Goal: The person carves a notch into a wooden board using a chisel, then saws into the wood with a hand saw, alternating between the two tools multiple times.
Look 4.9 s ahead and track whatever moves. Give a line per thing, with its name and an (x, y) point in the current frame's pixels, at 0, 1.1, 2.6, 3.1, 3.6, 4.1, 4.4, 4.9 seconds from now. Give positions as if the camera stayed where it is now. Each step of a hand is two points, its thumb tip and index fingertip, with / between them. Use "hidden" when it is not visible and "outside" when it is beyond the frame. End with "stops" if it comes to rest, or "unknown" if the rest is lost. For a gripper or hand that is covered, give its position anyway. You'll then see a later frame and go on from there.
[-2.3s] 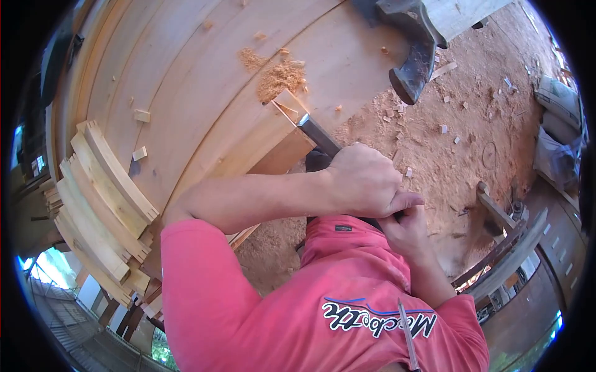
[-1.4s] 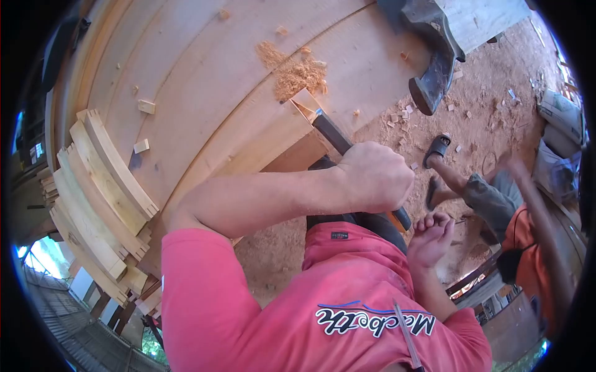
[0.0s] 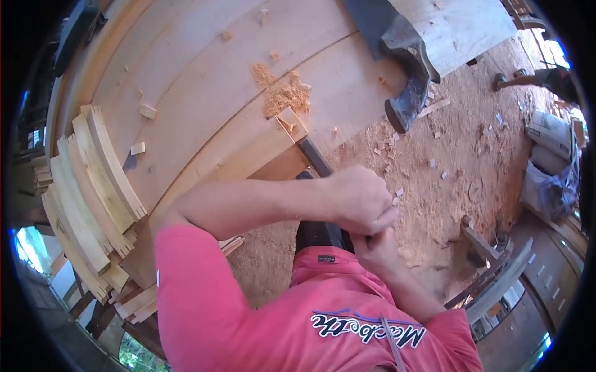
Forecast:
chisel with black and yellow handle: (335, 186) (330, 165) (336, 177) (325, 163) (322, 156) (417, 208) (430, 223) (378, 188)
wooden board with notched end: (242, 158) (242, 158) (242, 158) (242, 158) (242, 158) (242, 158) (231, 178) (235, 183)
left hand: (392, 216)/(367, 211) (379, 182)/(358, 188) (381, 211)/(365, 212) (384, 188)/(358, 192) (382, 184)/(355, 188) (369, 173)/(351, 168) (290, 200)/(273, 185) (248, 185)/(226, 181)
right hand: (355, 228)/(350, 217) (407, 201)/(398, 188) (352, 227)/(350, 208) (346, 214)/(342, 195) (345, 205)/(341, 192) (402, 250)/(405, 230) (406, 257)/(407, 241) (373, 234)/(373, 219)

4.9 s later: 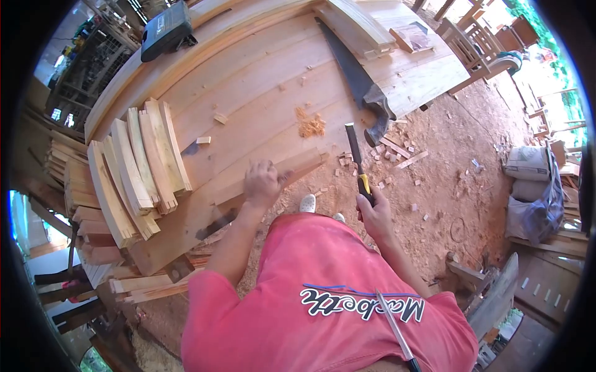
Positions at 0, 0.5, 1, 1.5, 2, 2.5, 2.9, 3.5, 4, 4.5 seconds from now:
chisel with black and yellow handle: (360, 169) (346, 185) (338, 170) (341, 180) (342, 183) (346, 180) (354, 190) (344, 166) (360, 184) (339, 180)
wooden board with notched end: (270, 179) (267, 173) (269, 169) (272, 163) (283, 148) stops
left hand: (288, 166)/(271, 168) (295, 164)/(278, 162) (284, 144)/(273, 152) (283, 144)/(272, 152) (345, 175)/(339, 171) (361, 199)/(354, 192) (331, 221)/(329, 217) (319, 227)/(322, 220) (326, 223)/(327, 216) (358, 196)/(346, 192)
right hand: (359, 196)/(359, 192) (349, 206)/(354, 191) (342, 190)/(345, 176) (345, 201)/(347, 186) (348, 203)/(350, 191) (354, 206)/(354, 195) (358, 209)/(362, 199) (347, 183)/(350, 182) (353, 196)/(359, 189) (342, 206)/(343, 206)

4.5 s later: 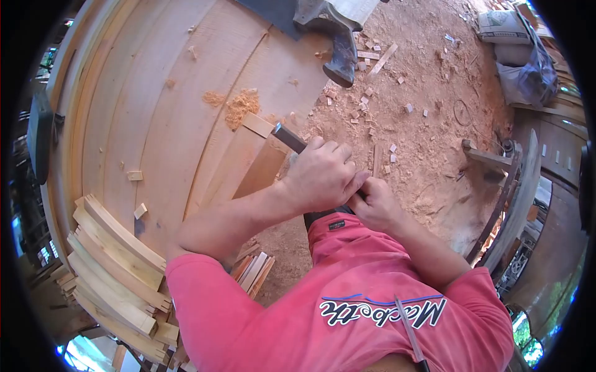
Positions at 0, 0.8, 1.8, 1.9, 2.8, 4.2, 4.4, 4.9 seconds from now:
chisel with black and yellow handle: (321, 160) (322, 153) (321, 147) (321, 146) (308, 154) (313, 157) (313, 154) (313, 150)
left hand: (363, 176)/(342, 176) (362, 171)/(339, 168) (364, 156)/(342, 158) (364, 155)/(342, 157) (342, 157)/(329, 164) (348, 153)/(335, 161) (349, 150)/(336, 158) (348, 146)/(334, 154)
right hand: (344, 194)/(345, 190) (348, 185)/(345, 173) (358, 164)/(348, 153) (358, 163)/(348, 152) (370, 170)/(362, 155) (424, 185)/(409, 173) (400, 168)/(387, 157) (391, 171)/(376, 169)

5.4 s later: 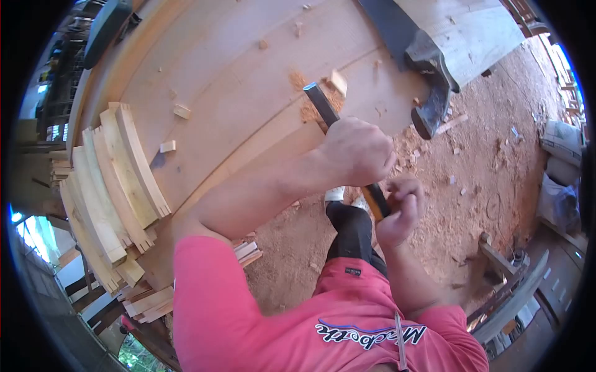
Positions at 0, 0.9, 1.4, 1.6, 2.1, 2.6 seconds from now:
chisel with black and yellow handle: (348, 147) (365, 187) (364, 185) (354, 168) (366, 192) (369, 197)
left hand: (390, 168)/(374, 172) (412, 225)/(389, 217) (408, 225)/(390, 216) (405, 214)/(385, 207) (405, 227)/(388, 219) (400, 228)/(388, 223)
right hand: (403, 203)/(399, 201) (381, 234)/(376, 225) (382, 236)/(374, 224) (377, 228)/(369, 214) (379, 238)/(373, 221) (377, 238)/(375, 218)

